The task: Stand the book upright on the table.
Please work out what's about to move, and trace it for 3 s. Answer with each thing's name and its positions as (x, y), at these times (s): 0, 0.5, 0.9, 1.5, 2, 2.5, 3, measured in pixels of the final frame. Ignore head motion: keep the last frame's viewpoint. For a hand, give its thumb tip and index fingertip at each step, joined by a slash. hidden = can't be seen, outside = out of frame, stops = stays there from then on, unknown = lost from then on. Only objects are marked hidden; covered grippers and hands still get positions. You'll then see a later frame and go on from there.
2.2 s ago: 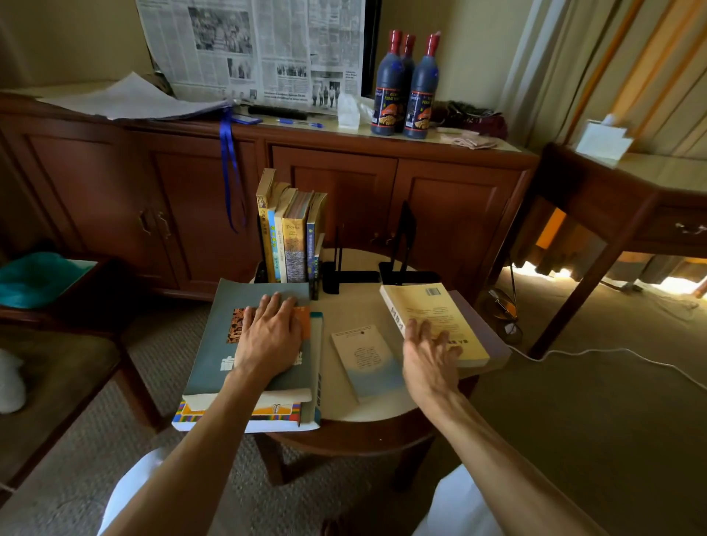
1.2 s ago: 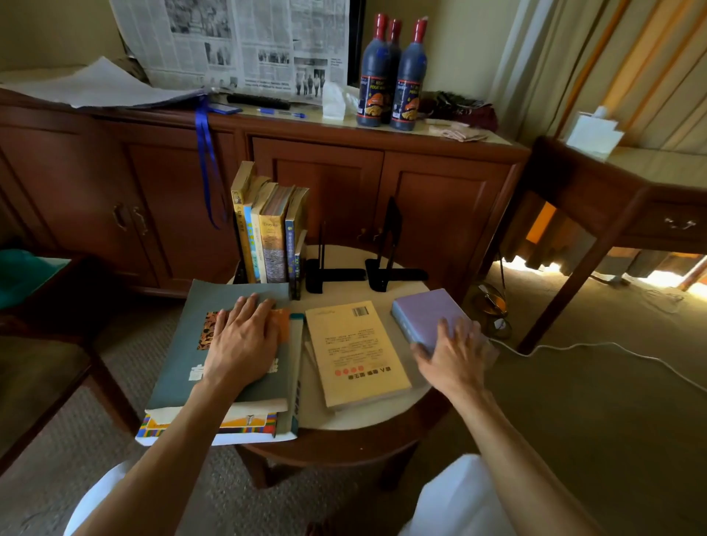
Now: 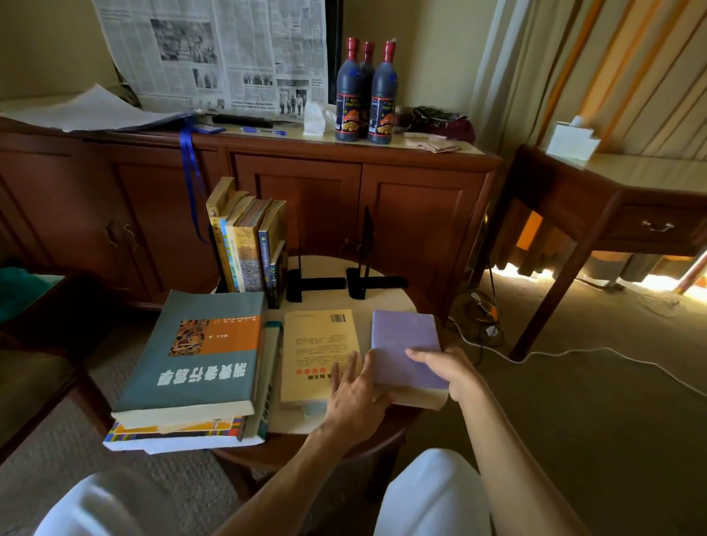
thick lavender book with light blue spine: (407, 356) (400, 298) (312, 326) (297, 322) (307, 267) (246, 261) (281, 235)
left hand: (392, 387)/(369, 344) (416, 305)/(381, 262) (318, 282)/(293, 272) (290, 278)/(290, 261) (314, 264)/(321, 294) (297, 273)/(286, 287) (275, 228)/(285, 214)
right hand: (408, 354)/(428, 357) (434, 303)/(408, 302) (341, 313)/(357, 330) (340, 324)/(352, 298) (350, 291)/(365, 273) (292, 361)/(299, 286) (308, 296)/(326, 295)

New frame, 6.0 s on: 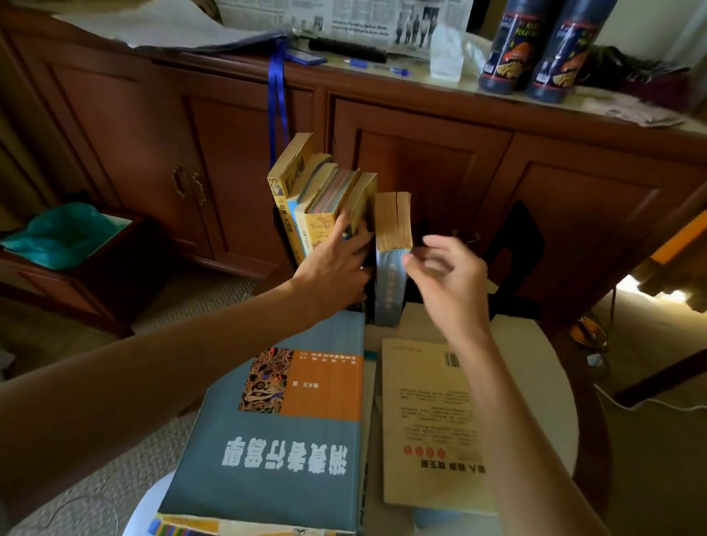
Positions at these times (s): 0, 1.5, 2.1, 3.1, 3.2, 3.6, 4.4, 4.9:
thick lavender book with light blue spine: (392, 256) (404, 251) (409, 280) stops
gray-teal book with orange band: (285, 418) (285, 418) (285, 418) (495, 444) (505, 440) (506, 445) (496, 447) (496, 447)
orange book with black spine: (226, 529) (226, 529) (226, 529) (282, 472) (283, 472) (281, 481) outside (665, 316)
left hand: (353, 287)/(357, 256) (392, 157)/(381, 167) (304, 368)/(274, 323) (303, 419)/(243, 363) (304, 419)/(228, 363) (289, 360)/(253, 362) (426, 432)/(407, 386) (357, 381)/(329, 336)
right hand: (402, 257)/(425, 235) (366, 314)/(389, 277) (429, 404)/(447, 367) (531, 450)/(532, 423) (537, 451)/(537, 434) (500, 444)/(517, 421) (529, 409)/(584, 418) (551, 266)/(563, 264)

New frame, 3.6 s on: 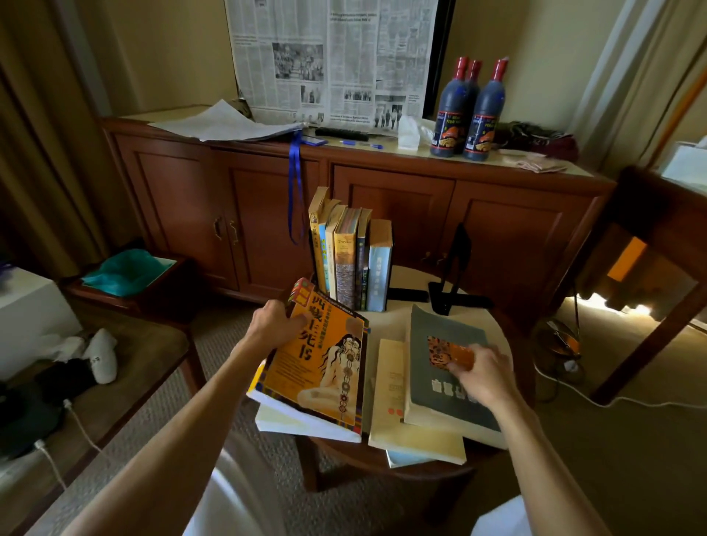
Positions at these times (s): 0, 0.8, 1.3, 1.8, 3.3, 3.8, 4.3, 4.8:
orange book with black spine: (313, 357) (426, 314) (444, 234) (408, 241) (398, 245) stops
pale green and white textbook: (304, 420) (304, 420) (304, 420) (304, 420) (313, 381) (303, 337) (384, 282) (467, 240)
left hand: (312, 313)/(289, 320) (389, 331)/(381, 320) (355, 338)/(336, 314) (355, 338)/(335, 313) (306, 355)/(277, 361) (308, 291)/(301, 295) (347, 291)/(354, 305) (361, 346)/(339, 320)
right hand: (447, 367)/(461, 356) (434, 303)/(455, 300) (447, 242)/(453, 240) (402, 240)/(408, 240) (348, 383)/(351, 363) (330, 387)/(353, 335) (409, 318)/(415, 306) (459, 264)/(479, 249)

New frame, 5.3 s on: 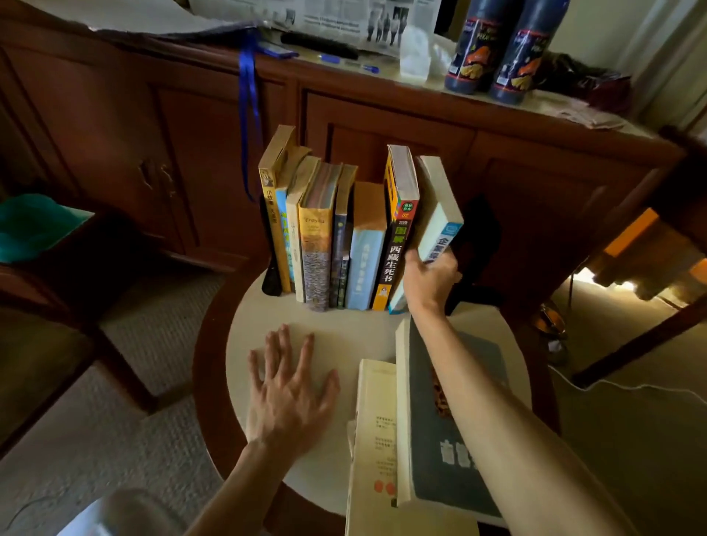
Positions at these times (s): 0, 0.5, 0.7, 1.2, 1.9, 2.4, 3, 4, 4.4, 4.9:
gray-teal book with orange band: (453, 418) (453, 418) (465, 417) (454, 429) (422, 458) (464, 477) (391, 428) (473, 228) (436, 232) (431, 236)
pale green and white textbook: (429, 232) (412, 237) stops
left hand: (336, 371)/(305, 326) (336, 371)/(307, 326) (338, 375)/(309, 331) (420, 412)/(361, 381) (371, 453)/(379, 437) outside/(405, 473) (367, 360)/(362, 358) (356, 347)/(326, 310) (356, 348)/(325, 309) (357, 345)/(337, 322)
right hand: (410, 249)/(429, 241) (415, 297)/(425, 272) (463, 365)/(476, 336) (483, 423)/(503, 420) (474, 470)/(475, 458) (543, 483)/(518, 464) (413, 513)/(441, 411) (448, 250)/(478, 236) (426, 260)/(427, 246) (422, 396)/(447, 366)

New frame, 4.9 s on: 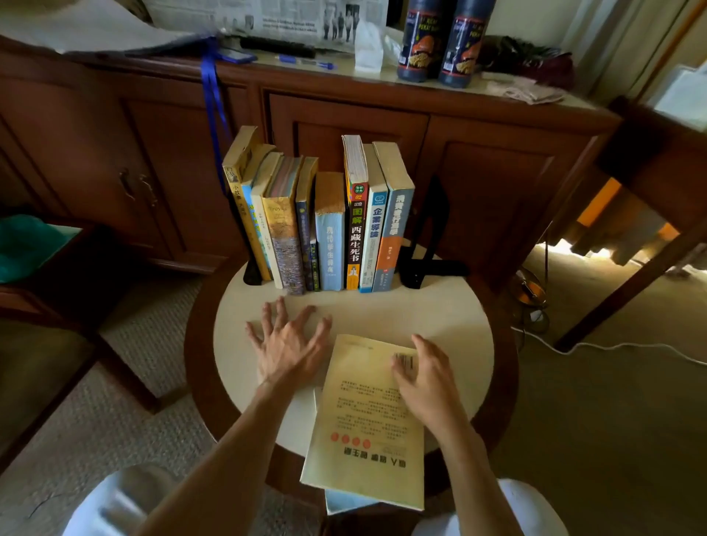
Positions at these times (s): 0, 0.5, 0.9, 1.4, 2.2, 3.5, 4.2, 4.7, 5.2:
pale yellow paperback: (369, 418) (369, 397) (388, 387) (429, 371) (432, 374) (432, 374) (432, 374) (432, 374) (401, 395)
small thin blue and white book: (346, 501) (346, 501) (346, 501) (363, 453) (330, 399) (450, 243) (401, 262) stops
left hand: (330, 319)/(314, 303) (359, 367)/(349, 343) (367, 354)/(367, 322) (369, 399)/(355, 374) (329, 329)/(317, 338) (353, 324)/(339, 297) (354, 325)/(340, 298) (354, 326)/(341, 299) (356, 346)/(344, 329)
right hand: (391, 357)/(414, 331) (394, 416)/(420, 380) (450, 413)/(466, 377) (472, 391)/(475, 364) (375, 429)/(359, 381) (466, 255)/(474, 235) (395, 266)/(393, 258) (402, 296)/(420, 273) (350, 432)/(363, 362)

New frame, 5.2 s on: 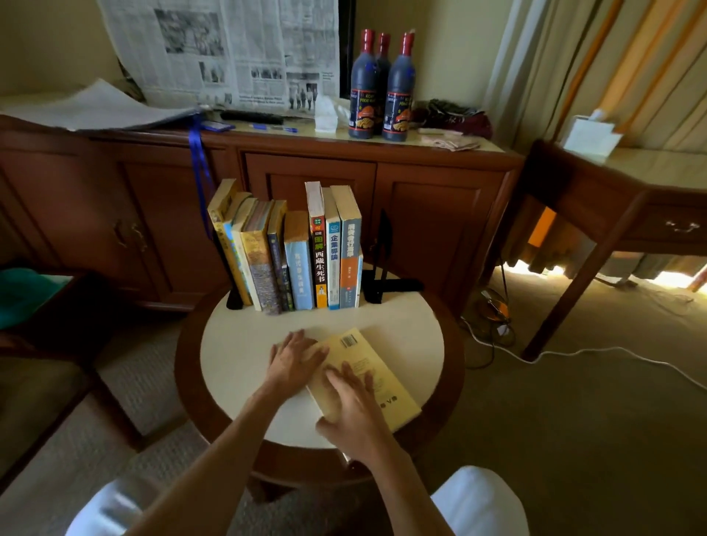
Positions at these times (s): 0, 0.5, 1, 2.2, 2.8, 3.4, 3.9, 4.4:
pale yellow paperback: (362, 387) (356, 389) (408, 341) (372, 250) (359, 251) (361, 255) stops
left hand: (324, 350)/(314, 339) (326, 348)/(315, 332) (363, 326)/(358, 324) (331, 355)/(327, 326) (332, 353)/(329, 326) (347, 310)/(343, 295) (374, 244)/(371, 214) (368, 249)/(373, 214)
right hand: (318, 417)/(328, 360) (324, 407)/(344, 356) (408, 354)/(414, 343) (360, 260)/(355, 266) (338, 307)/(344, 291) (348, 310)/(370, 287) (362, 303)/(364, 289) (361, 305)/(364, 290)

